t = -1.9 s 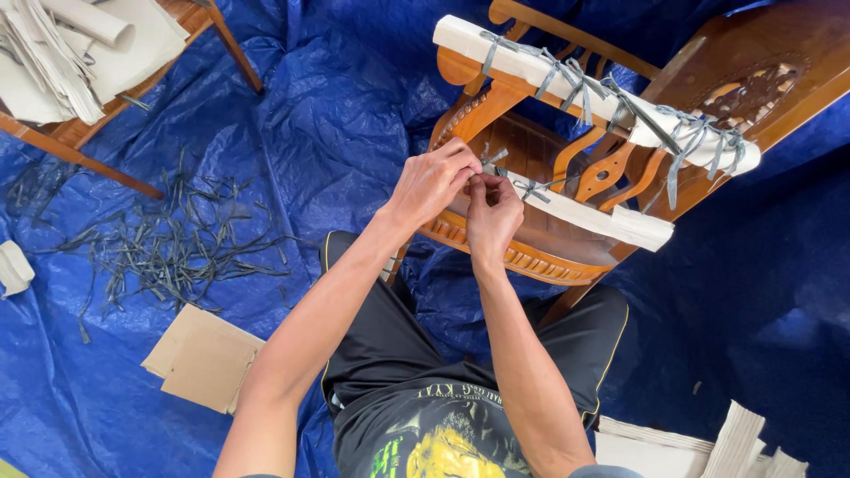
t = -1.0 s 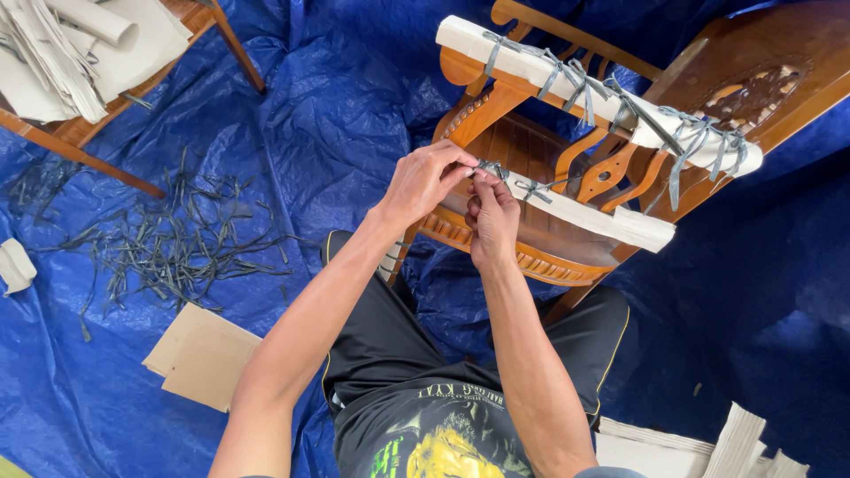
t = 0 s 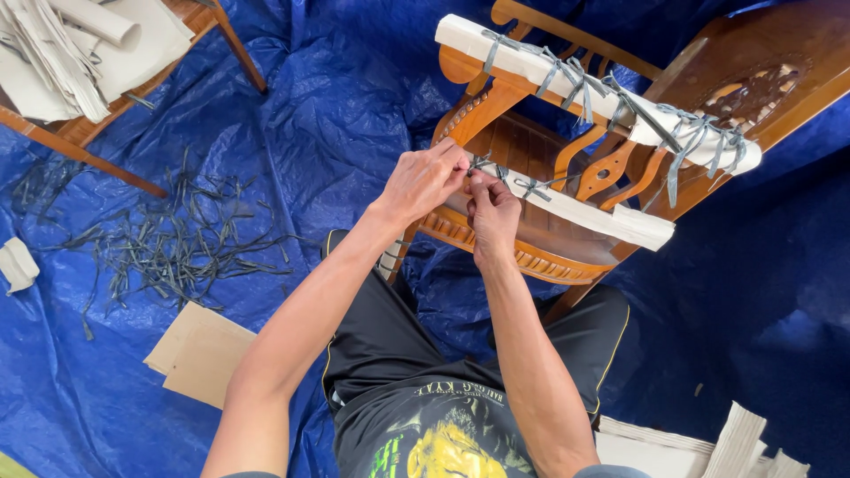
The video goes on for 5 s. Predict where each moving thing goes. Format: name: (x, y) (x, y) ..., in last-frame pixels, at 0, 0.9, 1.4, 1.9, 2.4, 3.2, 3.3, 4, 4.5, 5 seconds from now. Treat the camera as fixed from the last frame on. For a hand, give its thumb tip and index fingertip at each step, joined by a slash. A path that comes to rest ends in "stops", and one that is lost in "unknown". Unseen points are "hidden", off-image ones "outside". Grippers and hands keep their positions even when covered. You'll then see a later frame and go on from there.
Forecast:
left hand: (462, 169)/(457, 166) (464, 167)/(465, 159) (455, 156)/(456, 157) (452, 169)/(456, 161) (417, 306)/(429, 295) (422, 318)/(428, 317) (422, 318)/(428, 318) (423, 320)/(429, 319) (421, 319)/(427, 317) (371, 279)/(375, 278)
right hand: (476, 176)/(469, 174) (475, 194)/(471, 197) (480, 199)/(477, 204) (469, 229)/(467, 238) (468, 334)/(469, 333) (470, 321)/(464, 322) (471, 321)/(465, 321) (472, 322)/(465, 321) (518, 316)/(513, 315) (716, 187)/(714, 189)

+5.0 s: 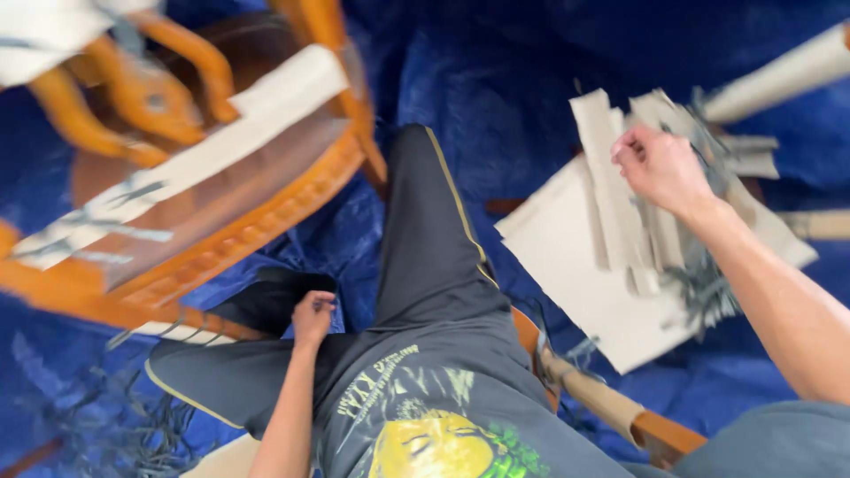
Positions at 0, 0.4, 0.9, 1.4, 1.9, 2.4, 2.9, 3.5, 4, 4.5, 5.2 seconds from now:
bundle of grey plastic strips: (704, 199) (660, 146) (714, 311) (620, 304) (483, 293) (435, 304) (437, 302) (443, 296) (443, 296) (444, 299) (442, 304)
grey plastic tying strip: hidden hidden hidden hidden hidden (395, 283) (396, 289) (391, 290) (394, 287) (393, 284) (373, 268)
left hand: (326, 300)/(330, 298) (319, 296)/(324, 292) (356, 304)/(362, 302) (375, 306)/(379, 305) (392, 291)/(394, 279) (386, 281)/(388, 271) (390, 281)/(392, 272) (391, 283)/(382, 277) (402, 291)/(404, 278) (396, 285)/(401, 275) (367, 262)/(372, 256)
right hand: (618, 152)/(618, 154) (643, 127)/(655, 118) (701, 288)/(751, 285) unknown

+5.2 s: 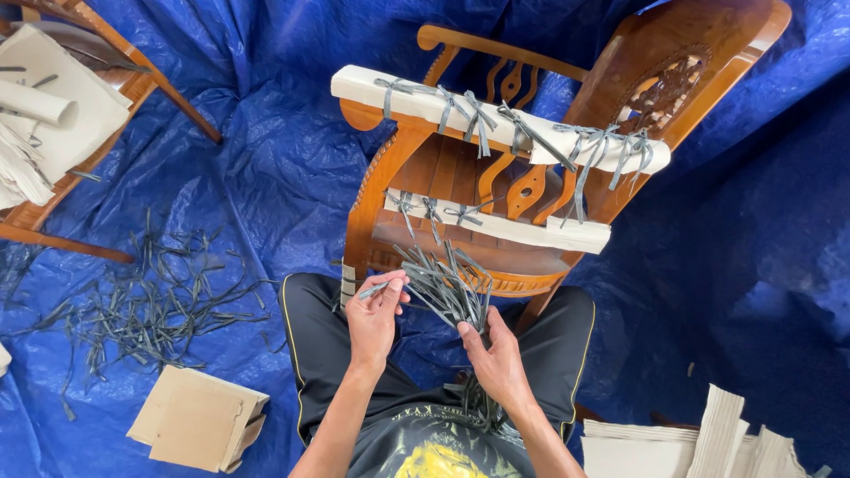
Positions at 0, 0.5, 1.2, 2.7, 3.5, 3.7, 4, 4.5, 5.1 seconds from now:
bundle of grey plastic strips: (473, 327) (474, 328) (477, 331) (531, 337) (533, 386) stops
grey plastic tying strip: (405, 287) (391, 278) (387, 283) (307, 247) (332, 267) (342, 271) (368, 281) (450, 287) (548, 265)
left hand: (399, 282)/(404, 275) (378, 269)/(384, 263) (357, 264)/(362, 257) (291, 239)/(296, 234) (318, 259)/(322, 253) (331, 265)/(335, 258) (367, 276)/(372, 270) (462, 287)/(464, 281) (539, 245)/(553, 220)
right hand: (461, 325)/(465, 325) (462, 327)/(467, 325) (462, 328)/(468, 328) (516, 332)/(521, 324) (515, 391)/(524, 367) (515, 394)/(522, 365) (515, 370)/(531, 345) (470, 304)/(460, 301) (552, 274)/(539, 278)

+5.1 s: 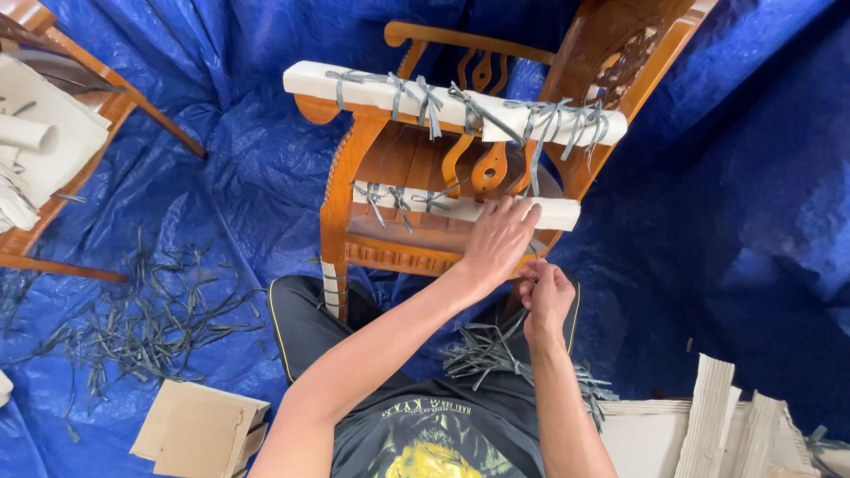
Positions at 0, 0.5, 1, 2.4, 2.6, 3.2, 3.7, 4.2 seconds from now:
grey plastic tying strip: (534, 250) (526, 252) (525, 260) hidden hidden (512, 268) (522, 258) (540, 233)
left hand: (522, 230)/(533, 204) (521, 225)/(527, 202) (524, 224)/(528, 206) (527, 220)/(527, 198) (526, 224)/(532, 194) (532, 215)/(539, 204) (525, 227)/(540, 205) (530, 226)/(539, 209)
right hand: (541, 259)/(529, 264) (536, 226)/(524, 228) (539, 227)/(528, 227) (543, 207)/(527, 196) (543, 210)/(534, 217) (535, 218)/(518, 216) (528, 227)/(522, 227) (541, 226)/(534, 232)

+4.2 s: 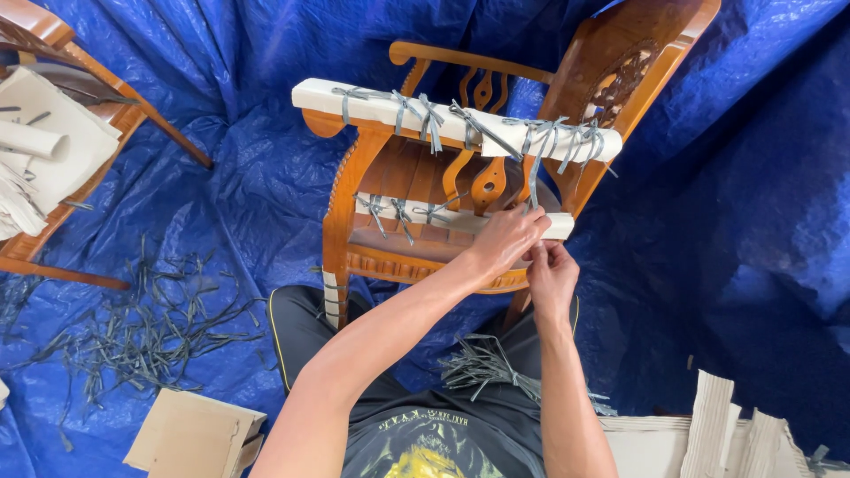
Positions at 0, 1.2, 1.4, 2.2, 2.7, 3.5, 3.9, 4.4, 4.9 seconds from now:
grey plastic tying strip: (537, 247) (545, 223) (543, 218) (552, 220) (542, 217) (555, 215) (559, 244) (550, 241) (538, 253)
left hand: (526, 239)/(535, 223) (537, 218)/(538, 210) (534, 222)/(537, 214) (539, 229)/(535, 223) (532, 227)/(538, 219) (548, 257)/(555, 252) (553, 238)/(553, 233) (517, 227)/(515, 223) (529, 228)/(524, 226)
right hand: (537, 240)/(530, 246) (560, 219)/(549, 225) (559, 209)/(549, 217) (570, 220)/(555, 216) (536, 227)/(536, 230) (531, 239)/(535, 225) (531, 242)/(524, 240) (531, 241)/(535, 236) (526, 243)/(537, 243)

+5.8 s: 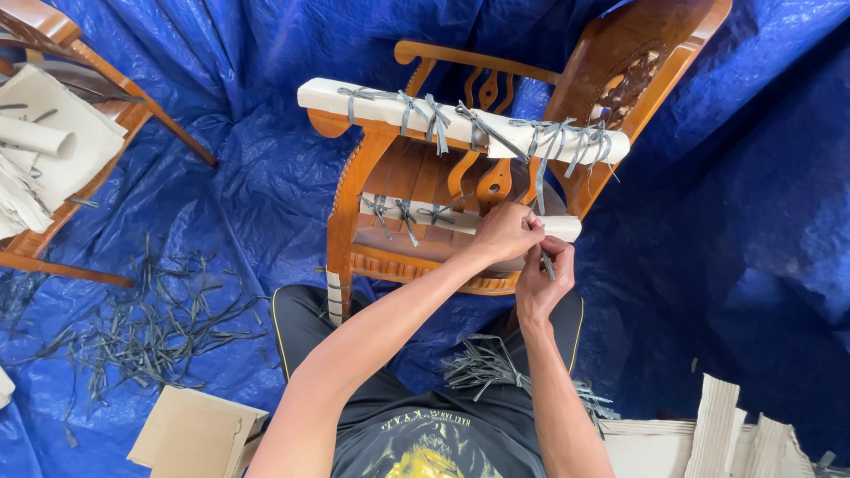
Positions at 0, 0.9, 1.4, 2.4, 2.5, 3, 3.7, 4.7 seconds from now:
grey plastic tying strip: (545, 252) (565, 221) (542, 226) (547, 223) (542, 221) (550, 224) (549, 219) (549, 231)
left hand: (541, 232)/(536, 231) (558, 228)/(552, 226) (529, 245)/(519, 240) (530, 249)/(527, 253) (533, 242)/(527, 244) (547, 213)/(535, 215) (531, 239)/(529, 223) (531, 230)/(527, 225)
right hand: (532, 241)/(540, 246) (536, 231)/(541, 221) (535, 227)/(537, 225) (548, 215)/(543, 219) (544, 215)/(542, 218) (539, 230)/(538, 230) (542, 224)/(541, 234) (540, 235)/(539, 232)

